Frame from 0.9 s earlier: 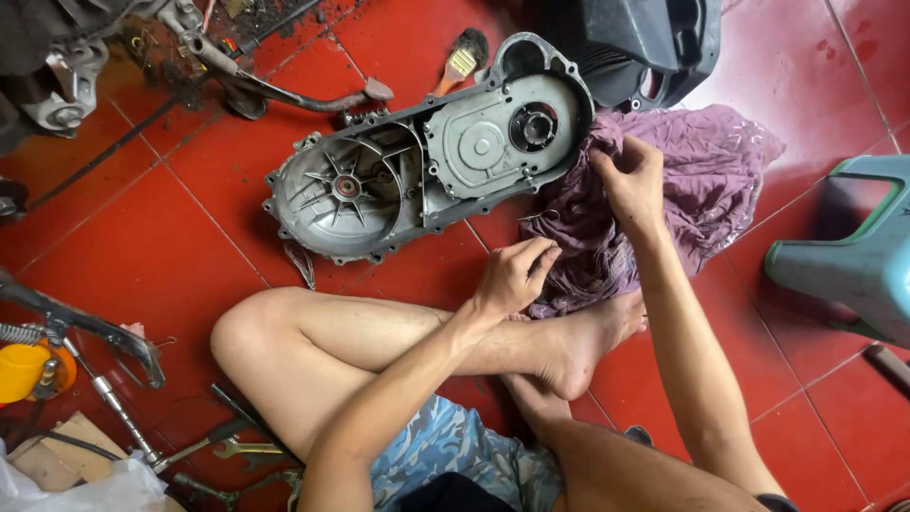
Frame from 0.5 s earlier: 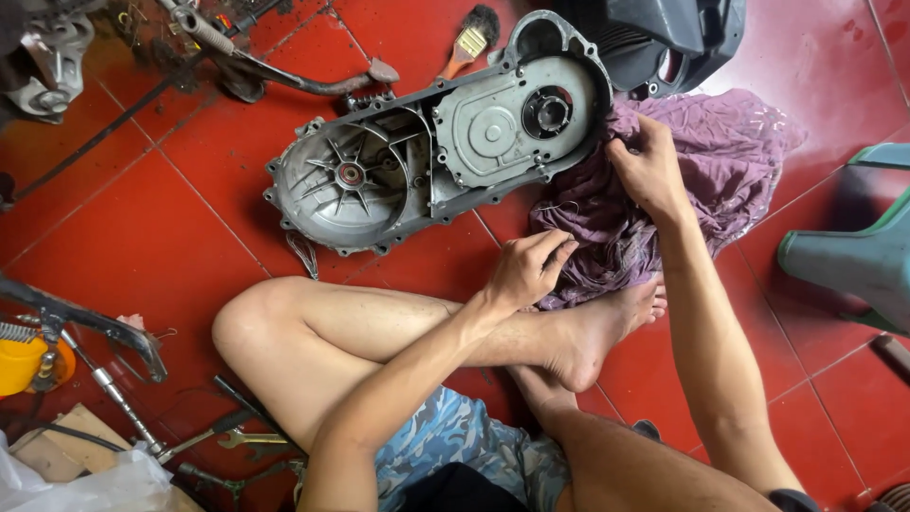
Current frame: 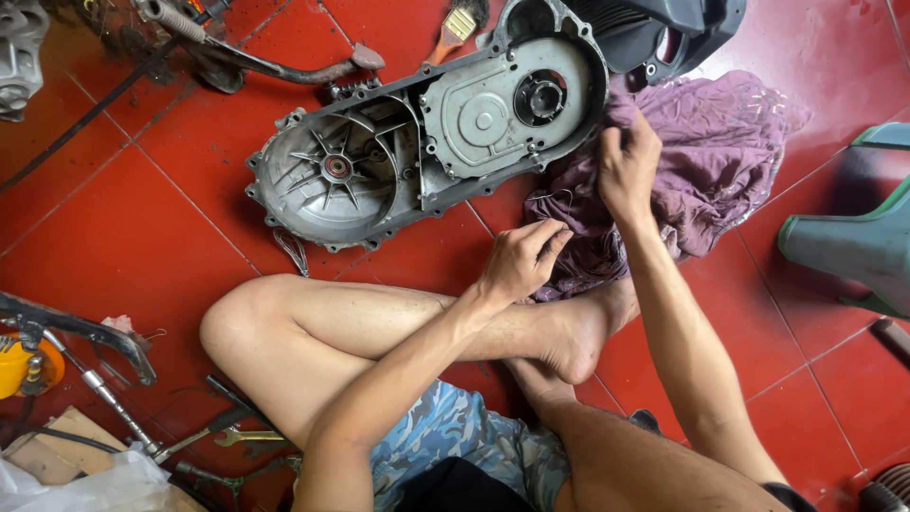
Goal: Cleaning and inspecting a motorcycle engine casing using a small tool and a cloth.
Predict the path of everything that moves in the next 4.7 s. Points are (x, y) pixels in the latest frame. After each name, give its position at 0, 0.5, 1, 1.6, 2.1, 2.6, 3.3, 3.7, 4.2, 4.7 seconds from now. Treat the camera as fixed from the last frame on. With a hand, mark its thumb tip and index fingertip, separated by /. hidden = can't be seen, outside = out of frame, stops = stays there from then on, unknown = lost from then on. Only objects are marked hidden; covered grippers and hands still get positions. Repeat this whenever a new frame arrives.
right hand: (614, 127)/(603, 94) (603, 124)/(608, 126) (604, 134)/(631, 91) (618, 123)/(618, 107) (602, 154)/(610, 153) (600, 174)/(597, 180) (607, 178)/(603, 193) (661, 158)/(650, 146) (585, 167)/(594, 161) (608, 160)/(606, 160)

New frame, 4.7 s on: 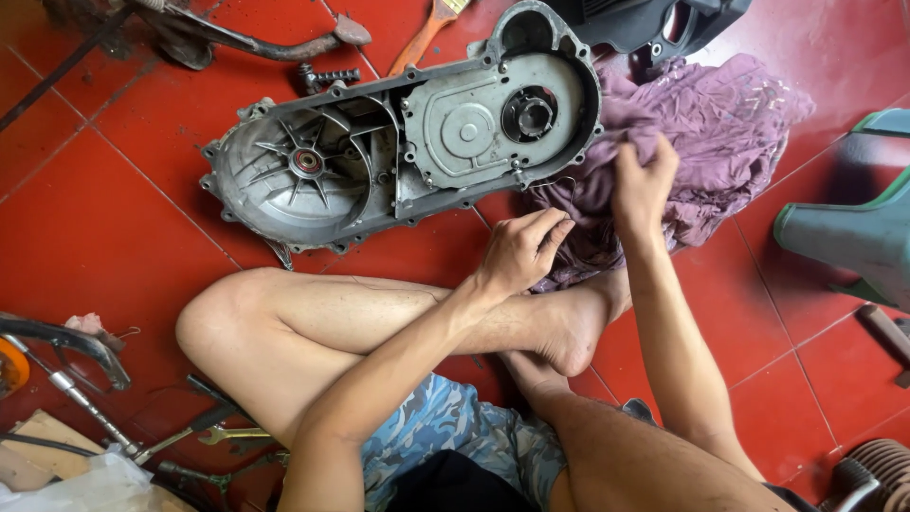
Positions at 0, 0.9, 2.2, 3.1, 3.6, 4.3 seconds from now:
grey metal engine casing: (404, 142) (404, 142) (404, 142) (404, 142) (394, 192) (391, 198)
purple cloth: (673, 154) (674, 163) (668, 158) (631, 167) stops
small thin metal tool: hidden hidden hidden (614, 77) (576, 114) (534, 154)
left hand: (567, 223)/(569, 227) (564, 227)/(564, 232) (567, 232)/(566, 236) (478, 89)/(434, 37) (451, 136)/(458, 149) (457, 142)/(462, 163)
right hand: (609, 145)/(607, 145) (587, 158)/(600, 157) (643, 165)/(658, 146) (579, 77)/(596, 84) (524, 115)/(534, 112) (529, 137)/(540, 136)

